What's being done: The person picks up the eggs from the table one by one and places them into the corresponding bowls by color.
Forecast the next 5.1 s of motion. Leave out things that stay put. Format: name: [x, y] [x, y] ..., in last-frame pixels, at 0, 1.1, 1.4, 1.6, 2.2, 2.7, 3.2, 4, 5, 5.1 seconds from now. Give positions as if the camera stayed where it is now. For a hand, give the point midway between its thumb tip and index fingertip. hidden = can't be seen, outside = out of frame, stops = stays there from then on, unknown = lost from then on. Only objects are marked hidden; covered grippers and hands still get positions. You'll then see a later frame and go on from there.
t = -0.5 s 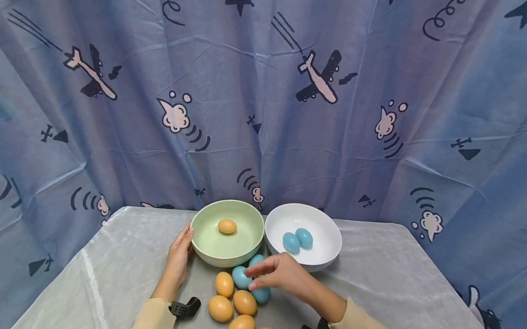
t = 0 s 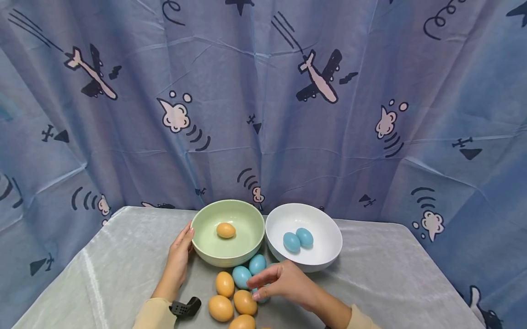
orange egg: outside outside outside outside outside outside [264, 328] [254, 296] [238, 264] [238, 262]
right hand: [259, 288] [267, 321] [269, 322] [271, 323] [269, 328] outside outside [264, 289] [248, 257] [247, 255]

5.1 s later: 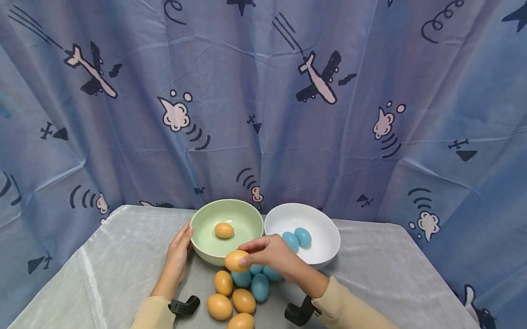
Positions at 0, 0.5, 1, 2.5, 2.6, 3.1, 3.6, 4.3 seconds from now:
orange egg: [237, 260] [230, 251] [226, 243] stops
right hand: [247, 254] [240, 244] [236, 237] [231, 242] [232, 243] [231, 245] [232, 243] [244, 273]

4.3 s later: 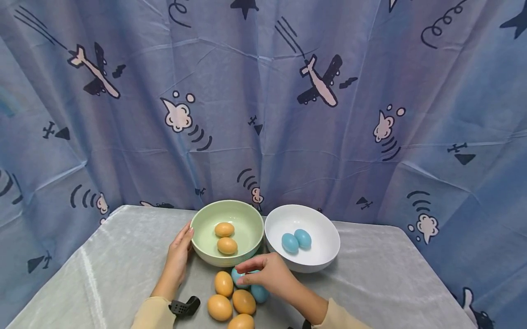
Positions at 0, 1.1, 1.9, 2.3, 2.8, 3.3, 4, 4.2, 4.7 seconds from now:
orange egg: [241, 323] [241, 323] [241, 323] [241, 324] [239, 326] [237, 327] [232, 321] [234, 316] [235, 296]
right hand: [245, 274] [247, 302] [248, 317] [249, 319] [247, 325] [243, 325] [244, 320] [244, 313] [245, 294]

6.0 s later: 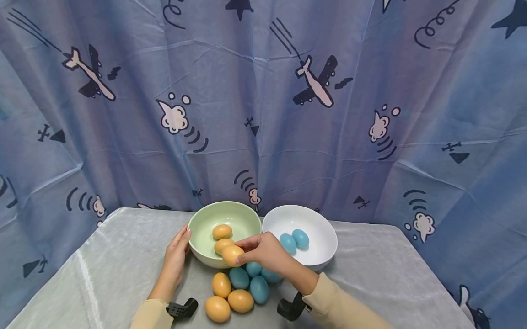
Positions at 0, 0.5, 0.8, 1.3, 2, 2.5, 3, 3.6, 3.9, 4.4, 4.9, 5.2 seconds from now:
orange egg: [233, 255] [226, 246] [223, 242] [221, 242] [222, 246] [223, 248] stops
right hand: [242, 252] [236, 243] [232, 238] [231, 239] [231, 245] [232, 247] [233, 249] [234, 251] [233, 244] [250, 251] [265, 266] [268, 275]

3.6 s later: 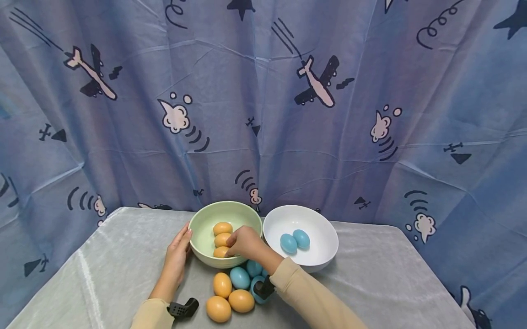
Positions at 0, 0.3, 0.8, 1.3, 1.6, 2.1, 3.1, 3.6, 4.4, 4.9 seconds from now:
blue egg: [259, 290] [259, 290] [259, 290] [259, 290] [259, 290] [259, 290] [259, 290] [259, 290] [259, 287] [260, 278]
right hand: [235, 251] [234, 243] [251, 251] [266, 266] [269, 275] [266, 284] [263, 290] [264, 291] [264, 288] [266, 277]

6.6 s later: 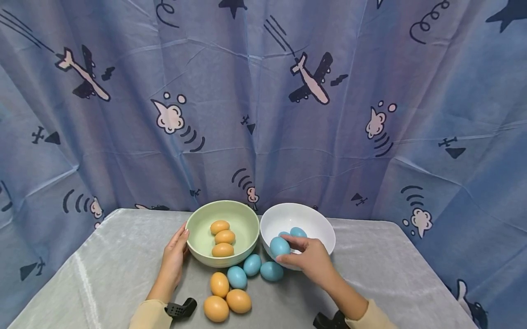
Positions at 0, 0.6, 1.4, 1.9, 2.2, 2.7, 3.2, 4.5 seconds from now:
blue egg: [280, 249] [292, 238] [293, 230] [290, 225] [288, 224] [285, 226] [283, 233] [289, 234]
right hand: [287, 246] [299, 234] [300, 227] [298, 221] [296, 221] [293, 224] [289, 231] [278, 257]

